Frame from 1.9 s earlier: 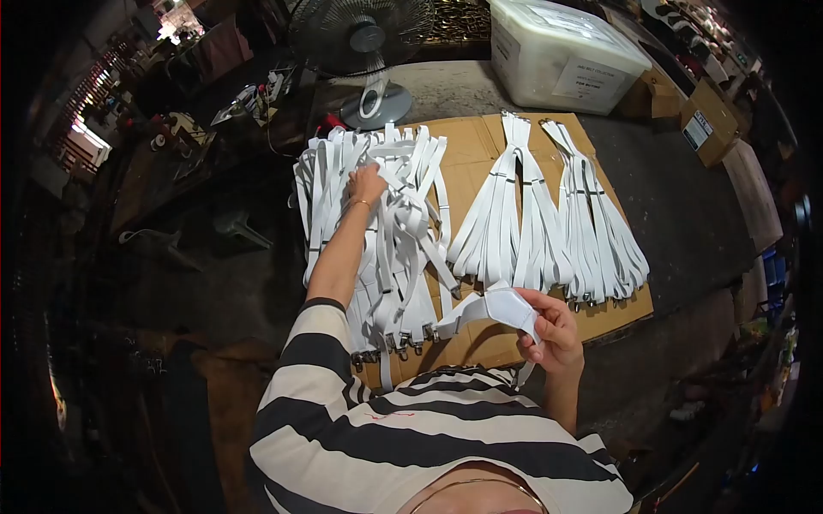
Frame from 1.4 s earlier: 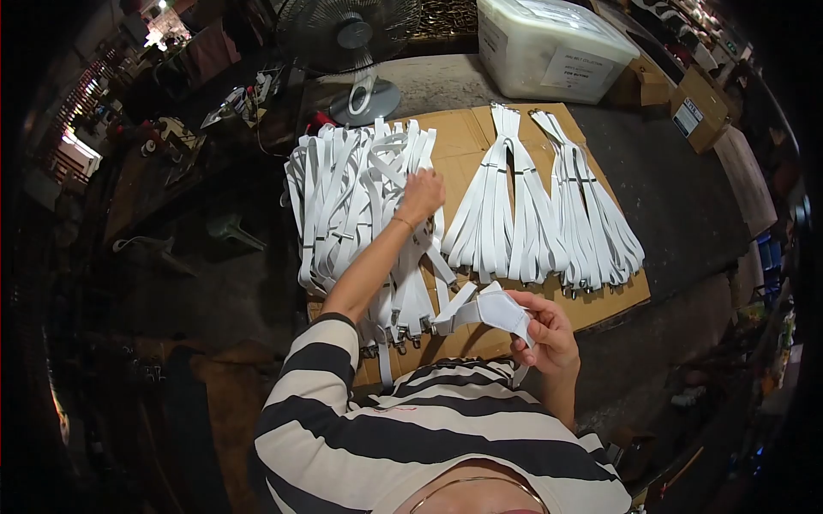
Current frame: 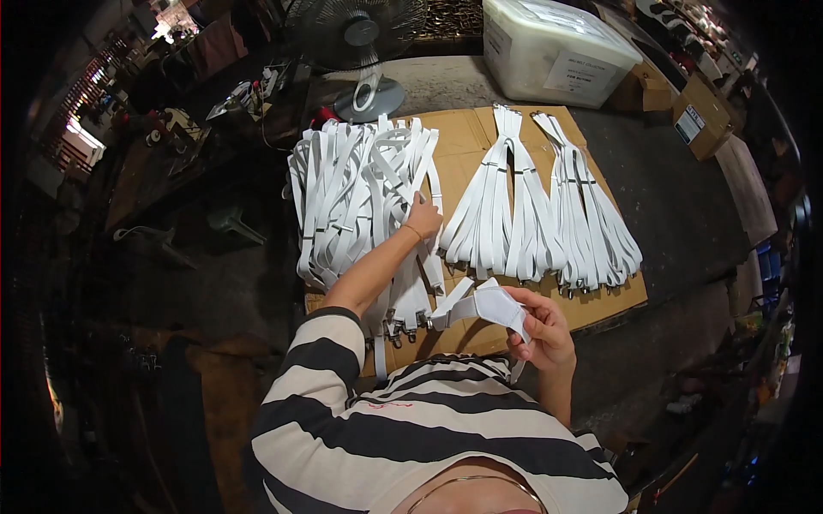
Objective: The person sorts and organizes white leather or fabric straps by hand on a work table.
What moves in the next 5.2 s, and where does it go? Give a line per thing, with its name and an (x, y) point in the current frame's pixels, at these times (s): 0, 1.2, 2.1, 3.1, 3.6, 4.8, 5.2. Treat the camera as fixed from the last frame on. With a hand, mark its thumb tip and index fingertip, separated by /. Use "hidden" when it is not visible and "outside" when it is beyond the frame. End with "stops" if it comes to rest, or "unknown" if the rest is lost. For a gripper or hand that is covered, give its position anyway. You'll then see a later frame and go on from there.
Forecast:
white Y-shaped suspenders: (494, 305) (490, 317) (478, 324) (521, 383) (585, 411) (518, 505) (435, 513)
left hand: (434, 221)/(434, 222) (501, 240)/(499, 236) (470, 223)/(458, 210) (525, 366)/(512, 366) (590, 402)/(575, 402) (522, 500)/(504, 497) (434, 500)/(430, 495)
right hand: (529, 317)/(501, 289) (524, 330)/(498, 302) (513, 334)/(484, 309) (545, 394)/(533, 377) (634, 422)/(623, 428) outside/(550, 499) outside/(432, 506)

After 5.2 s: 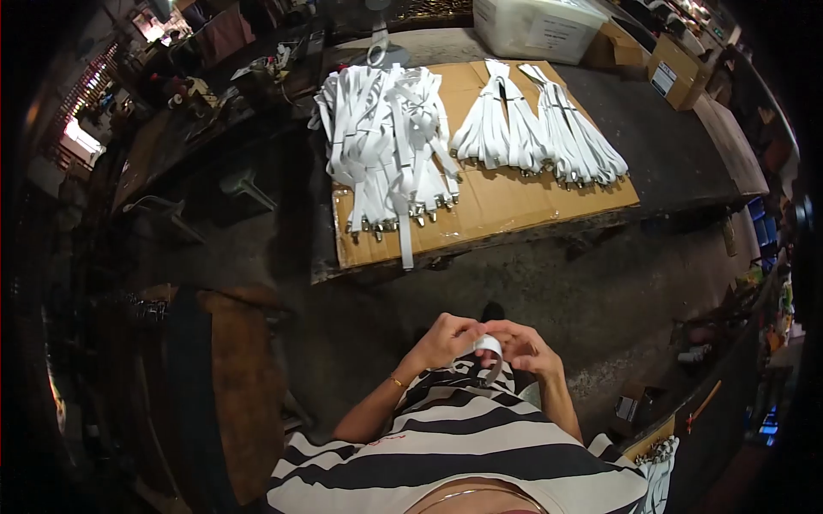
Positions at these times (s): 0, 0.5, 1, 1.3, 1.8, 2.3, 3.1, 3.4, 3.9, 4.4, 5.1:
white Y-shaped suspenders: (486, 344) (435, 351) (478, 328) (514, 286) (559, 268) (573, 263) (539, 252) (520, 270) (501, 305) (468, 324) (505, 302)
left hand: (482, 327)/(474, 336) (437, 324)/(433, 335) (486, 294)/(479, 298) (485, 261)/(482, 278) (547, 264)/(554, 273) (568, 247)/(572, 246) (539, 243)/(534, 229) (521, 251)/(513, 250) (483, 306)/(487, 334) (432, 305)/(439, 304) (351, 270)/(363, 266)
right hand: (520, 362)/(483, 327) (437, 346)/(443, 351) (471, 335)/(475, 343) (519, 292)/(519, 303) (562, 274)/(557, 277) (582, 273)/(577, 281) (549, 277)/(547, 273) (533, 282)/(538, 279) (499, 297)/(496, 303) (474, 321)/(472, 328) (560, 304)/(562, 313)

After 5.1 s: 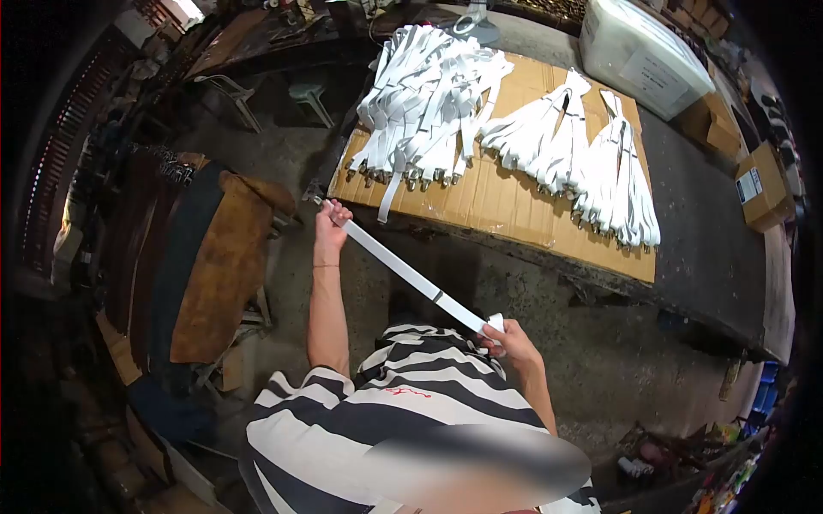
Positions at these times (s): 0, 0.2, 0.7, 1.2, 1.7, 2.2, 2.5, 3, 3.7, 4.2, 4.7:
white Y-shaped suspenders: (433, 293) (442, 281) (428, 261) (441, 228) (439, 306) (468, 246) (472, 272) (457, 252) (378, 169) (387, 205) (465, 268)
left hand: (324, 199)/(334, 200) (324, 175)/(334, 178) (303, 130)/(317, 134) (266, 88)/(279, 89) (185, 72)/(185, 71) (348, 82)/(359, 94) (365, 85)/(377, 100) (363, 79)/(377, 88) (293, 66)/(295, 67) (283, 38)/(281, 37) (288, 47)/(293, 52)
right hand: (482, 326)/(481, 336) (495, 322)/(493, 330) (484, 306)/(482, 321) (557, 324)/(554, 339) (642, 432)/(642, 427) (534, 294)/(526, 312) (508, 326)/(506, 331) (481, 298)/(473, 311) (435, 226)/(437, 260) (518, 393)/(523, 392) (571, 444)/(583, 413)

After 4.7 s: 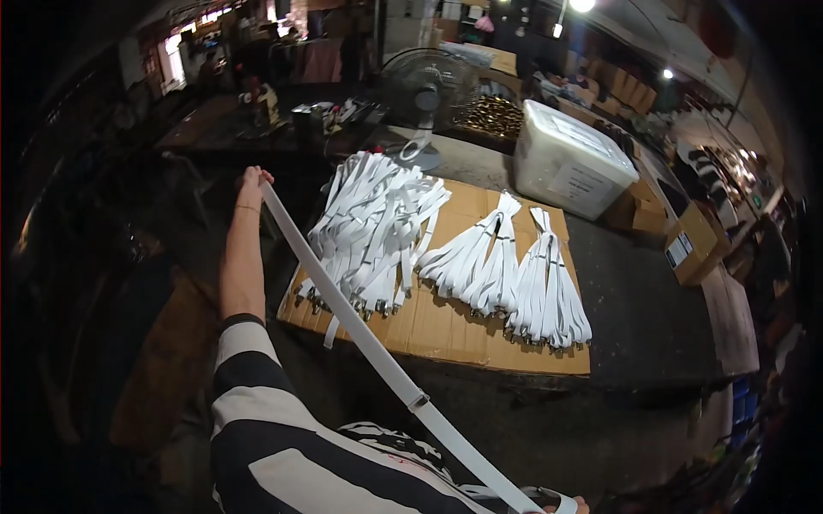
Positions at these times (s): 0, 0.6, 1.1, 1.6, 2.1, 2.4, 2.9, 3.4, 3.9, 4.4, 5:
white Y-shaped suspenders: (411, 396) (393, 438) (369, 432) (306, 404) (295, 397) (309, 401) (325, 406) (328, 418) (293, 407) (258, 389) (269, 371)
left hand: (258, 165)/(261, 171) (283, 394)/(291, 400) (312, 401)/(315, 408) (301, 391)/(312, 396) (288, 370)/(292, 370) (284, 365)/(286, 367) (243, 351)/(245, 355) (222, 353)/(227, 356) (194, 335)/(199, 340) (171, 337)/(176, 340) (177, 292)/(184, 296)
right hand: outside/(531, 492) (448, 452)/(458, 460) (377, 420)/(377, 431) (297, 400)/(301, 412) (282, 399)/(292, 410) (305, 413)/(321, 421) (361, 431)/(375, 440) (374, 442)/(388, 448) (332, 435)/(342, 436) (290, 411)/(297, 410) (306, 402)/(313, 396)

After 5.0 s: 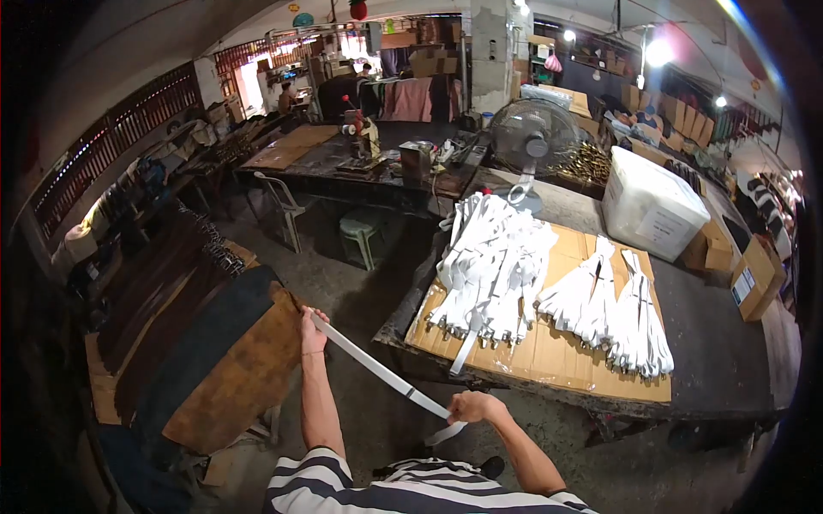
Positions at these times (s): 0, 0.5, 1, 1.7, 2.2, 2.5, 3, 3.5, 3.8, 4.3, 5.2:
white Y-shaped suspenders: (406, 389) (437, 390) (506, 433) outside (539, 399) (521, 384) (484, 395) (504, 475) (551, 429) (584, 432) (632, 408)
left hand: (302, 306)/(310, 311) (321, 288)/(331, 295) (281, 235)/(282, 230) (239, 217)/(246, 215) (362, 248)/(363, 251) (381, 260)/(388, 269) (342, 260)/(342, 260) (292, 231)/(298, 232) (361, 232)/(369, 239) (462, 367)/(472, 371) (478, 416)/(478, 411)
right hand: (448, 419)/(451, 414) (497, 424)/(503, 430) (670, 477)/(677, 474) unknown

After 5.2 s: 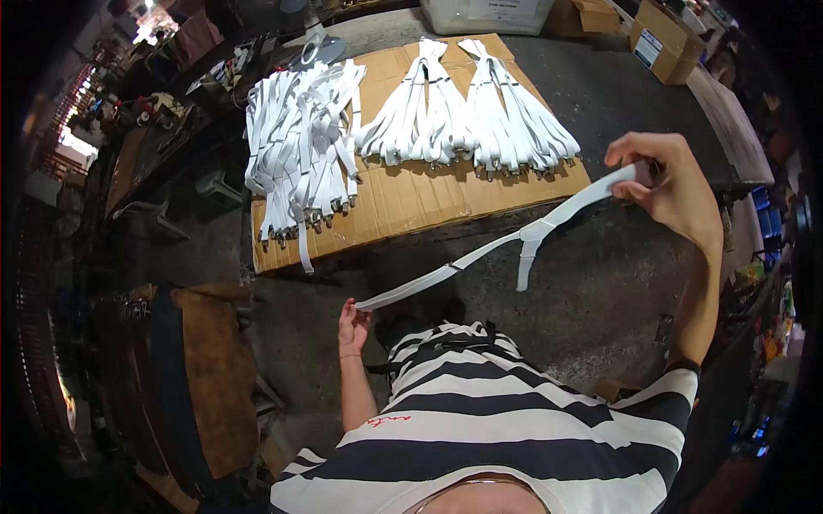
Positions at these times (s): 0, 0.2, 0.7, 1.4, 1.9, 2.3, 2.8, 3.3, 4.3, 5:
white Y-shaped suspenders: (502, 242) (549, 239) (574, 217) (473, 169) (382, 67) (344, 49) (319, 27) (300, 34) outside outside
left hand: (352, 305)/(351, 299) (389, 288)/(388, 281) (582, 205)/(592, 199) (481, 203)/(472, 164) (407, 142)/(431, 159) (411, 153)/(424, 135) (395, 108)/(404, 75) (362, 116)/(388, 97) (384, 119)/(416, 132) (428, 82)/(432, 71)
right hand: (622, 190)/(619, 168) (623, 182)/(608, 156) (604, 187)/(570, 122) (471, 44)/(493, 4) outside outside unknown

